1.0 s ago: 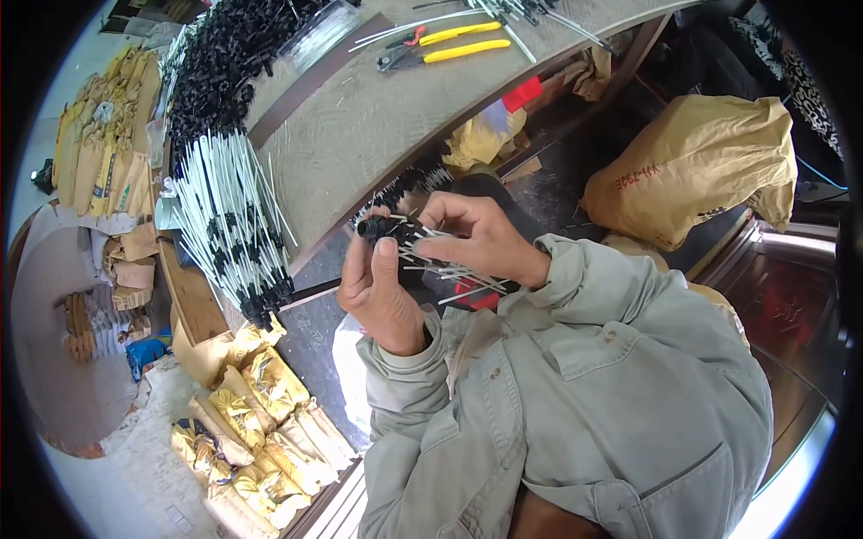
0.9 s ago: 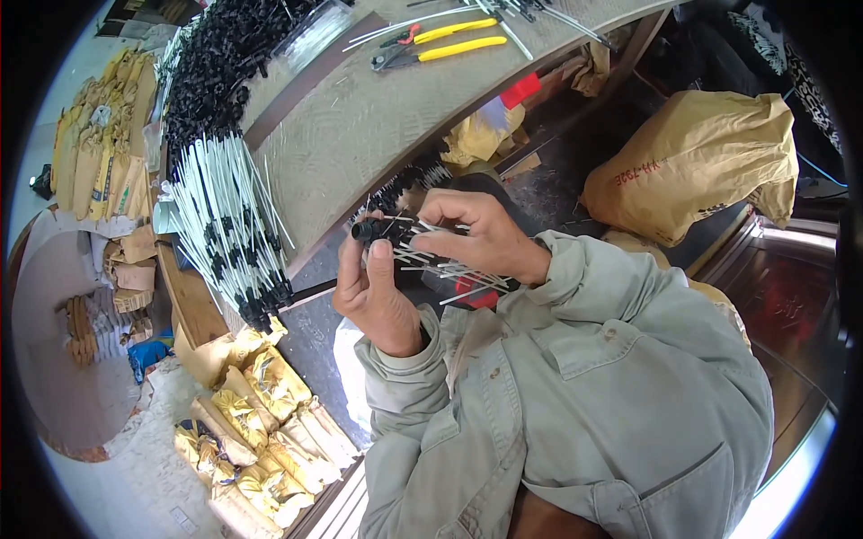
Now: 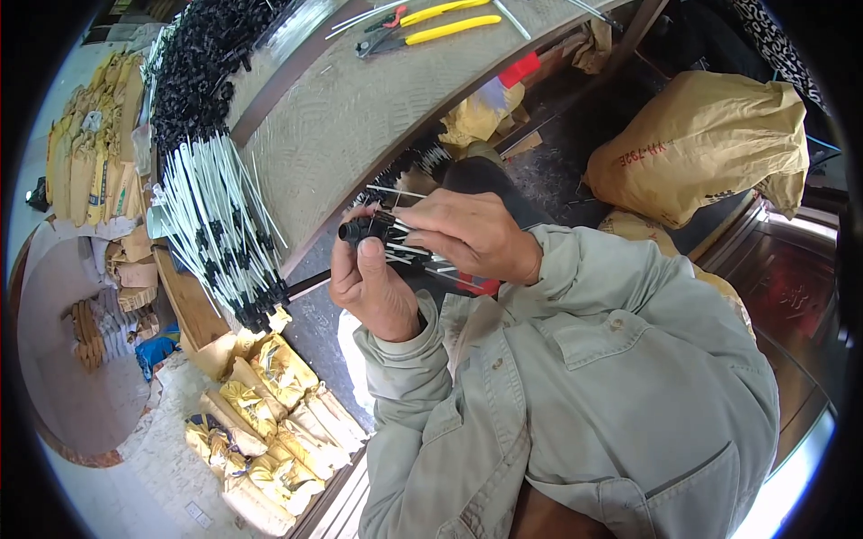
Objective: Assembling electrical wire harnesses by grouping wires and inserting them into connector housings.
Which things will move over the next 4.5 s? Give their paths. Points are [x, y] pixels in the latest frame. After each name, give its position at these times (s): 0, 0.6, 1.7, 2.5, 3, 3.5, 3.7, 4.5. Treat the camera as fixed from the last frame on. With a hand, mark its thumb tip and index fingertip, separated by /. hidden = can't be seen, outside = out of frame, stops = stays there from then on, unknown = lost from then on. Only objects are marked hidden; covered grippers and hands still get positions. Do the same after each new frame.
bundle of white rods with black connector hub: [391, 237] [395, 247] [417, 263] [443, 249] [445, 222] [442, 187] [441, 196] [423, 236]
left hand: [365, 238]/[361, 210] [380, 245]/[372, 219] [419, 250]/[399, 233] [424, 234]/[400, 226] [423, 215]/[397, 202] [429, 178]/[401, 172] [426, 190]/[403, 178] [429, 220]/[397, 211]
right hand: [415, 240]/[409, 214] [433, 241]/[403, 219] [452, 256]/[447, 247] [475, 147]/[460, 135] outside outside outside outside

